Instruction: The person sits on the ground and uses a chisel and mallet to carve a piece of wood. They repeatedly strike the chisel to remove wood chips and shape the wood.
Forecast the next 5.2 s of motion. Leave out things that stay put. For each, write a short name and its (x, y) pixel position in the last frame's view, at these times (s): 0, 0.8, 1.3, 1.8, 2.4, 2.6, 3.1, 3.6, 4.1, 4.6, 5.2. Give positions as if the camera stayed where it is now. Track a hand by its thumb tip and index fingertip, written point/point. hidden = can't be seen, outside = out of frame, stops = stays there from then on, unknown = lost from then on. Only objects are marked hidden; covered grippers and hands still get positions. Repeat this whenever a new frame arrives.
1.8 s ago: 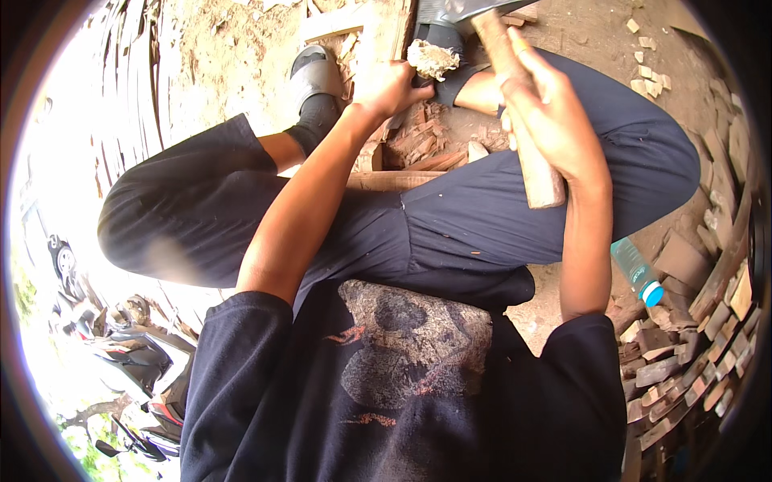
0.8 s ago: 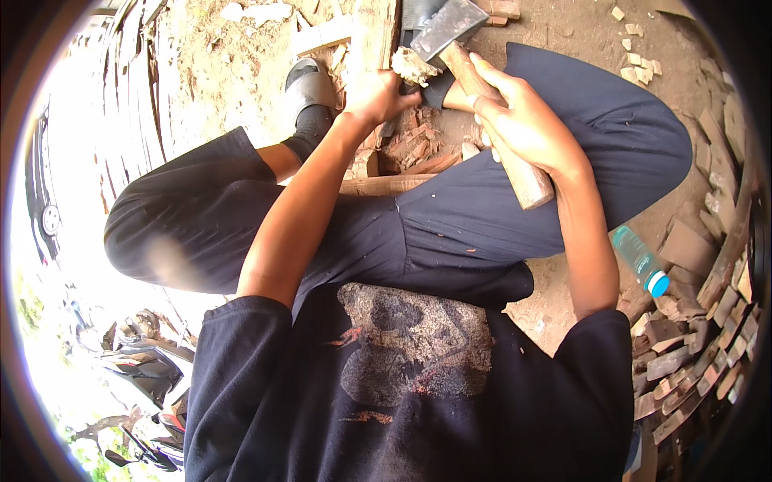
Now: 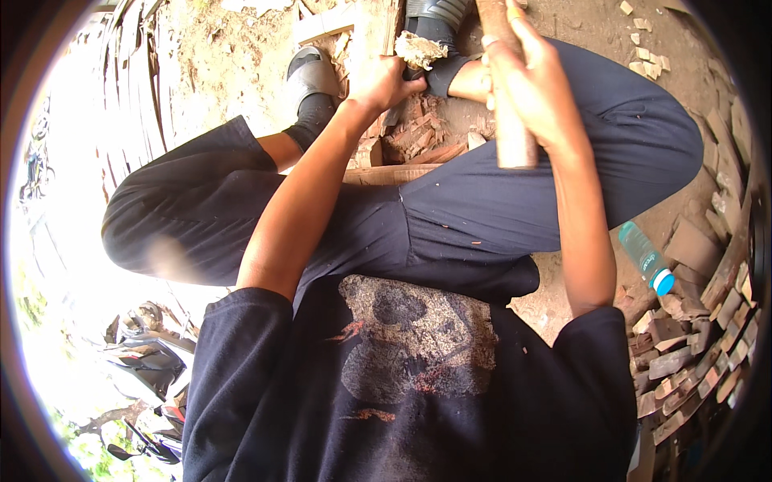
wooden-handled metal hammer: (503, 58) (478, 62) (482, 71) (484, 79) (481, 84) (482, 79) (475, 76) (482, 79) (493, 52) (495, 46) (503, 77)
chisel with frayed handle: (409, 75) (407, 72) (405, 72) (403, 76) (405, 80) (404, 75) (404, 78) (404, 80) (407, 78) (408, 78) (386, 71)
left hand: (425, 88)/(394, 82) (423, 81)/(397, 74) (423, 82)/(395, 76) (423, 85)/(395, 78) (421, 87)/(393, 79) (420, 84)/(394, 79) (415, 78)/(392, 69) (421, 81)/(396, 63) (421, 87)/(394, 80) (420, 88)/(397, 73) (404, 77)/(388, 64)
right hand: (486, 48)/(500, 8) (465, 62)/(462, 30) (473, 70)/(470, 36) (474, 80)/(469, 40) (466, 89)/(472, 42) (473, 81)/(474, 48) (461, 81)/(462, 44) (470, 84)/(468, 44) (477, 48)/(487, 4) (478, 37)/(491, 3) (492, 69)/(493, 35)

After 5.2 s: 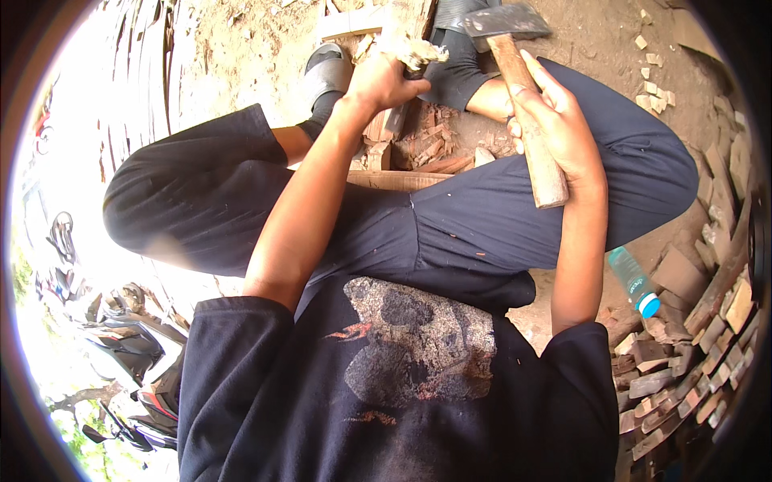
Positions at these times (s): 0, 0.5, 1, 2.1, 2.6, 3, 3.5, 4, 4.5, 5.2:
wooden-handled metal hammer: (523, 99) (502, 132) (486, 144) (458, 117) (461, 116) (468, 124) stops
chisel with frayed handle: (407, 77) (372, 22) (376, 45) (381, 45) (383, 44) (390, 47) (356, 54) (358, 51) (344, 56) (354, 63)
wooden plank workpiece: (405, 30) (392, 44) (407, 36) (405, 36) (409, 35) (417, 35) (405, 36) stops
left hand: (424, 85)/(408, 70) (401, 6)/(393, 29) (410, 54)/(376, 65) (414, 53)/(385, 43) (415, 53)/(393, 45) (423, 52)/(393, 44) (369, 33)/(359, 45) (370, 32)/(360, 41) (357, 38)/(355, 48) (367, 43)/(363, 57)
right hand: (515, 90)/(517, 57) (509, 103)/(521, 67) (497, 123)/(516, 95) (464, 100)/(455, 105) (460, 100)/(454, 100) (460, 103)/(467, 115) (537, 41)/(563, 23) (529, 37)/(536, 36) (446, 70)/(458, 96) outside

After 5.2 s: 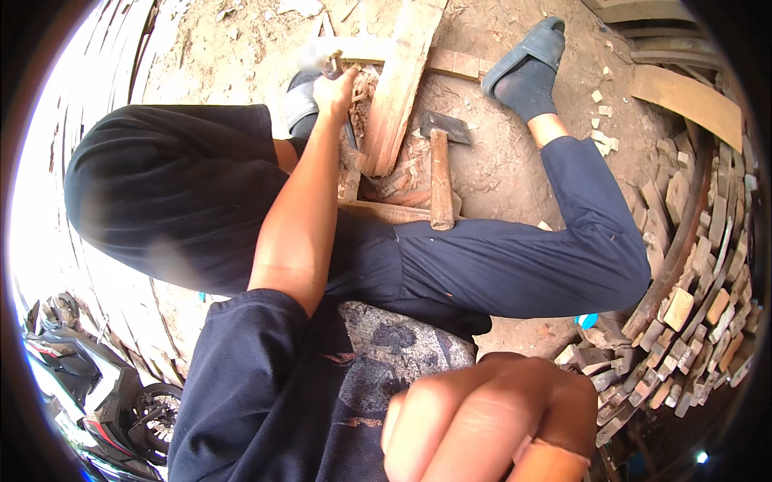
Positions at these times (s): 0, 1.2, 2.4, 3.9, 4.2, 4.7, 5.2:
wooden-handled metal hammer: (440, 166) (443, 167) hidden hidden outside hidden outside
chisel with frayed handle: (338, 87) (359, 81) outside outside outside stops
left hand: (356, 69)/(347, 83) (388, 78)/(374, 81) outside outside outside stops
right hand: outside (445, 142)/(464, 138) unknown

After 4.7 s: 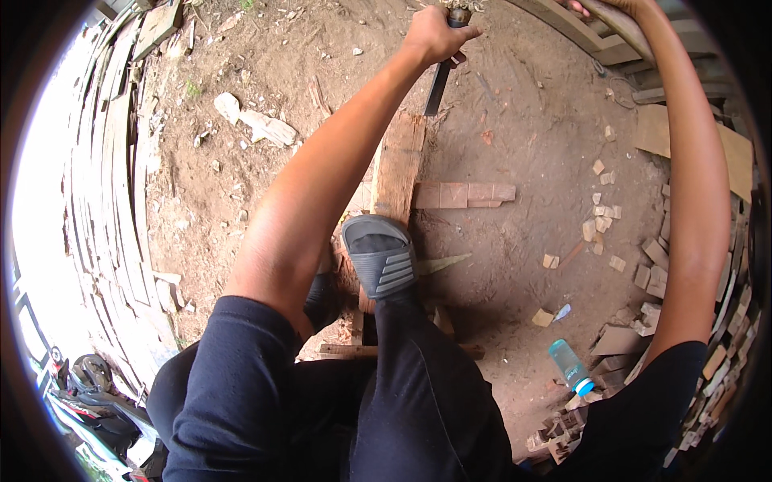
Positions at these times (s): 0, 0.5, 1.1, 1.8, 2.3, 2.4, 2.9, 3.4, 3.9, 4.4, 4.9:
wooden-handled metal hammer: (603, 11) (583, 19) (555, 26) (577, 46) (543, 42) (556, 42) (575, 54) (577, 59) (558, 61) (547, 74) (551, 66)
chisel with frayed handle: (448, 53) (446, 54) (440, 62) (448, 67) (442, 80) (431, 83) (442, 82) (446, 86) (445, 87) (438, 94) (434, 92)
left hand: (476, 28)/(458, 27) (479, 33)/(457, 36) (469, 49)/(450, 52) (476, 60)/(456, 53) (463, 78)/(441, 69) (458, 72)/(432, 70) (467, 75)/(440, 68) (471, 79)/(448, 70) (472, 83)/(447, 74) (464, 84)/(442, 75) (459, 83)/(433, 76)
right hand: outside outside (524, 24)/(508, 10) (539, 29)/(528, 15) (535, 45)/(513, 19) (539, 43)/(522, 15) (552, 47)/(540, 13) (549, 49)/(537, 17) (530, 49)/(532, 22) (522, 72)/(519, 45) (526, 57)/(510, 44)

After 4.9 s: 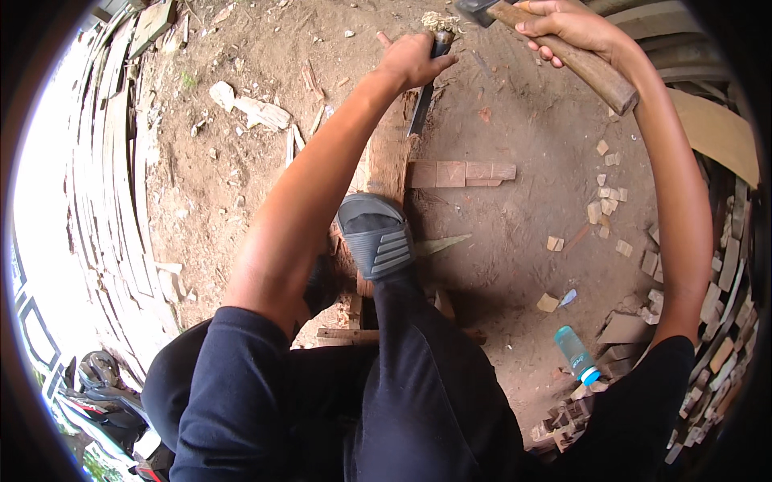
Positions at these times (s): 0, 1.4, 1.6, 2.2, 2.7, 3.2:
wooden-handled metal hammer: (548, 39) (607, 80) (613, 83) (569, 89) (544, 96) (552, 95)
chisel with frayed handle: (431, 70) (447, 91) (446, 92) (448, 103) (433, 97) (435, 101)
left hand: (456, 60)/(429, 54) (475, 86)/(440, 73) (474, 88)/(438, 77) (478, 100)/(446, 87) (459, 90)/(429, 79) (462, 94)/(431, 81)
right hand: (521, 29)/(505, 18) (581, 44)/(571, 20) (585, 46)/(568, 20) (541, 82)/(536, 41) (511, 86)/(509, 46) (523, 80)/(520, 49)

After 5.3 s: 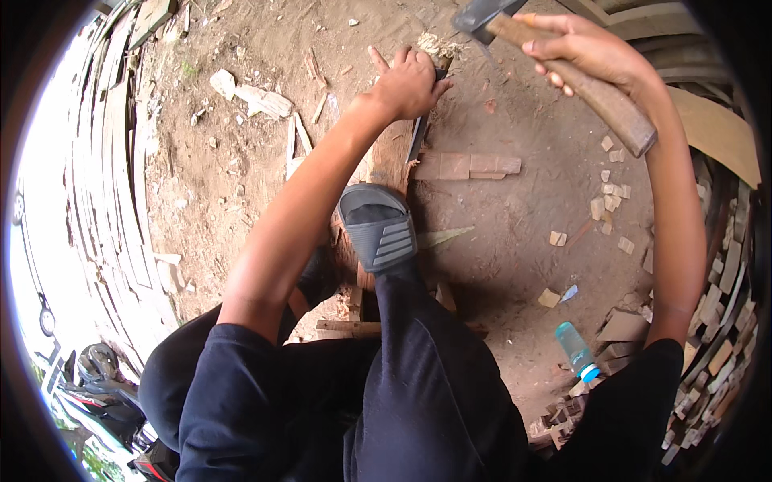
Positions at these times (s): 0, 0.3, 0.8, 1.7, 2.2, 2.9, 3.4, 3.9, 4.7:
wooden-handled metal hammer: (560, 65) (538, 77) (565, 83) (569, 98) (559, 74) (549, 100) (546, 108) (573, 105) (534, 204)
chisel with frayed handle: (428, 96) (433, 100) (430, 104) (435, 117) (431, 118) (428, 120) (429, 122) (430, 123) (442, 137)
left hand: (452, 83)/(418, 66) (452, 94)/(417, 73) (450, 91)/(415, 77) (455, 107)/(423, 85) (453, 109)/(421, 88) (450, 110)/(419, 88) (450, 116)/(420, 88) (448, 118)/(419, 84) (459, 136)/(428, 113)
right hand: (522, 49)/(514, 18) (506, 72)/(493, 38) (534, 62)/(535, 35) (541, 79)/(544, 47) (527, 62)/(531, 28) (527, 92)/(519, 57) (522, 93)/(521, 61) (553, 98)/(548, 57) (525, 191)/(535, 168)

